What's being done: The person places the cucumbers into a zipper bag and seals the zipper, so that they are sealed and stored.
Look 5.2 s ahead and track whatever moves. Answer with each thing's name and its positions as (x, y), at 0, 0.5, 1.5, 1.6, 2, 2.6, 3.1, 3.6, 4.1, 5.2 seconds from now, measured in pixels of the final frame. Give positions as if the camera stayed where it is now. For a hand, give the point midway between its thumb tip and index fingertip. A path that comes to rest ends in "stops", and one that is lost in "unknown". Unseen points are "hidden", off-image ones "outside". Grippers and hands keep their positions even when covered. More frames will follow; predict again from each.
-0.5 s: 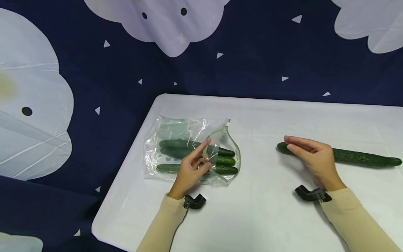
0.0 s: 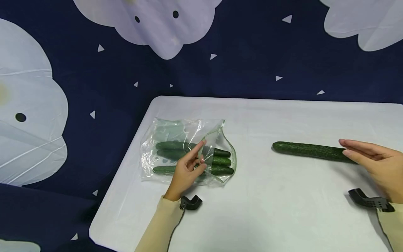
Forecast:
long green cucumber: (333, 153) (333, 153) (336, 154) (334, 153) (330, 153) (319, 152) (305, 153) (285, 155) (265, 151) (231, 145)

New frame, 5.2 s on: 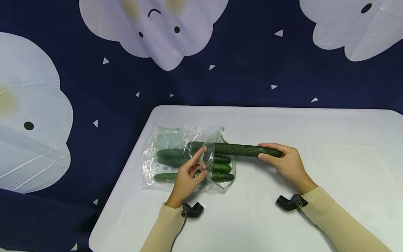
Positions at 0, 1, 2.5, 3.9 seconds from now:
long green cucumber: (232, 149) (212, 148) (197, 147) (193, 142)
right hand: (261, 151) (235, 148) (219, 147) (213, 143)

